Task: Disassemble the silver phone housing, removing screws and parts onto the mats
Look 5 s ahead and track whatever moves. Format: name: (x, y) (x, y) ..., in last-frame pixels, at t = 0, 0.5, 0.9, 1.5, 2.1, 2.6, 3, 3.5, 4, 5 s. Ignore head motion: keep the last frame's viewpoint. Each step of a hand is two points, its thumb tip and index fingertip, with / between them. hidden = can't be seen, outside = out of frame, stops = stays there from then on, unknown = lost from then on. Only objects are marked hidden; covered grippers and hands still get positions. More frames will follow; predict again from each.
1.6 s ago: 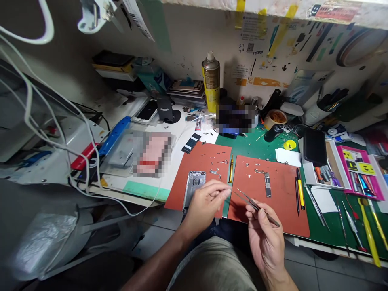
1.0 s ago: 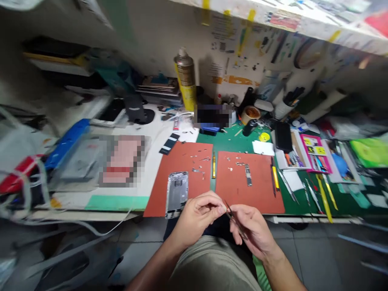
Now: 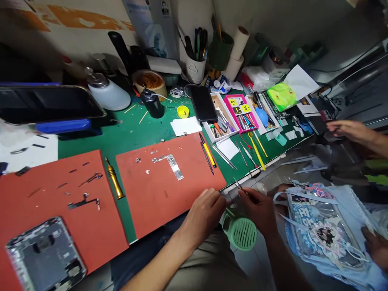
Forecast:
metal tweezers: (245, 192) (241, 185) (241, 185) (240, 184) (240, 183) (239, 182) (234, 200) (212, 219) (202, 227) (203, 224)
left hand: (226, 200)/(222, 208) (225, 187)/(226, 193) (223, 186)/(231, 177) (224, 186)/(230, 172) (227, 187)/(230, 171) (227, 187)/(230, 172) (223, 189)/(226, 190) (198, 207)/(205, 208) (190, 214)/(198, 215) (191, 207)/(197, 213)
right hand: (240, 192)/(239, 190) (238, 184)/(235, 184) (239, 183)/(235, 184) (238, 183)/(235, 183) (237, 183)/(235, 184) (237, 183)/(236, 184) (233, 199)/(229, 203) (212, 214)/(204, 220) (201, 223)/(197, 232) (203, 218)/(199, 230)

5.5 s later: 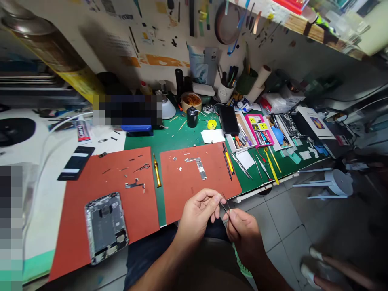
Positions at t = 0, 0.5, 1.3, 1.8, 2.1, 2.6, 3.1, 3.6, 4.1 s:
metal tweezers: (229, 214) (250, 204) (256, 197) (252, 190) (251, 190) (250, 189) (250, 189) (252, 190) (246, 216)
left hand: (223, 194)/(222, 201) (234, 185)/(232, 196) (240, 178)/(238, 190) (237, 190)/(244, 180) (236, 189)/(243, 179) (236, 190)/(242, 180) (239, 190)/(242, 180) (241, 191)/(243, 181) (244, 198)/(245, 202)
right hand: (230, 210)/(223, 221) (249, 206)/(242, 209) (256, 198)/(250, 198) (252, 189)/(248, 193) (250, 190)/(247, 194) (250, 189)/(247, 195) (250, 188)/(247, 196) (251, 189)/(250, 197) (248, 207)/(237, 215)

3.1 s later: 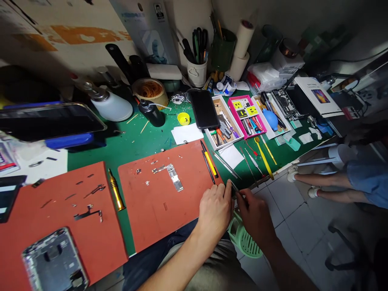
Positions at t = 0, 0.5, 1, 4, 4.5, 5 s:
metal tweezers: (238, 192) (240, 195) (228, 238) (215, 245) (215, 226) (235, 203)
left hand: (226, 195)/(229, 181) (227, 197)/(230, 184) (218, 226)/(223, 226) unknown
right hand: (237, 194)/(236, 201) (238, 195)/(239, 202) (229, 230)/(219, 233) (219, 261)/(202, 265) (220, 236)/(215, 232) (236, 205)/(232, 208)

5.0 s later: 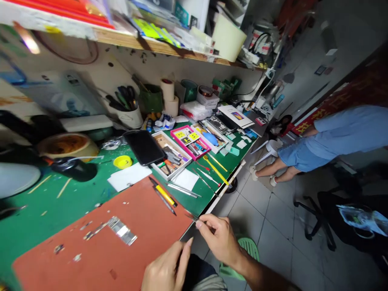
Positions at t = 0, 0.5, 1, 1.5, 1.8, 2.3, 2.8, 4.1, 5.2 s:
metal tweezers: (199, 221) (202, 214) (200, 212) (199, 210) (199, 210) (199, 212) (198, 210) (196, 206) (202, 213)
right hand: (200, 222)/(199, 228) (199, 215)/(202, 220) (198, 213)/(201, 218) (198, 211)/(202, 220) (197, 212)/(202, 221) (198, 211)/(203, 221) (198, 210)/(199, 216) (198, 213)/(199, 214) (199, 211)/(202, 220)

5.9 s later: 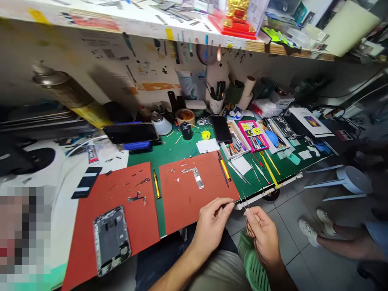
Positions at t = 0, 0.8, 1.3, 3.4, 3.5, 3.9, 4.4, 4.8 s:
metal tweezers: (247, 210) (196, 242) (191, 241) (214, 186) stops
silver phone housing: (112, 239) (112, 239) (112, 239) (112, 239) (112, 239) (125, 246) (125, 266) (124, 268)
left hand: (232, 205)/(235, 205) (182, 227)/(192, 225) (178, 225)/(188, 223) (99, 277)/(122, 276) (99, 279)/(123, 278) (119, 285)/(138, 284) outside/(125, 250) outside/(127, 249)
right hand: (247, 211)/(245, 219) (197, 239)/(191, 245) (191, 240)/(191, 251) unknown

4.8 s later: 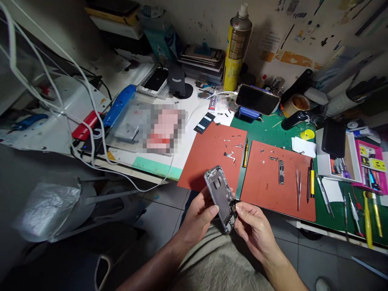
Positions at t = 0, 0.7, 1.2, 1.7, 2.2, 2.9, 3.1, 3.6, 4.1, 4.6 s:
metal tweezers: (299, 189) (299, 189) (307, 189) (310, 200) (269, 187) (270, 181) (270, 181) (271, 181) (263, 179) (267, 186)
silver phone housing: (221, 199) (237, 184) (237, 185) (238, 187) (236, 188) (237, 188) (237, 188) (237, 188) (236, 188) (240, 189)
left hand: (217, 207)/(224, 187) (229, 199)/(232, 171) (229, 192)/(234, 169) (228, 195)/(232, 173) (227, 194)/(231, 173) (227, 194)/(231, 172) (227, 194)/(231, 173) (227, 194)/(232, 172) (227, 191)/(232, 173) (228, 189)/(236, 188)
right hand: (237, 204)/(236, 219) (276, 182)/(270, 189) (317, 203)/(312, 204) (301, 199)/(303, 199) (261, 187)/(261, 184) (261, 181)/(261, 181) (261, 181)/(261, 181) (262, 182)/(263, 183) (262, 176)/(266, 177) (260, 187)/(263, 186)

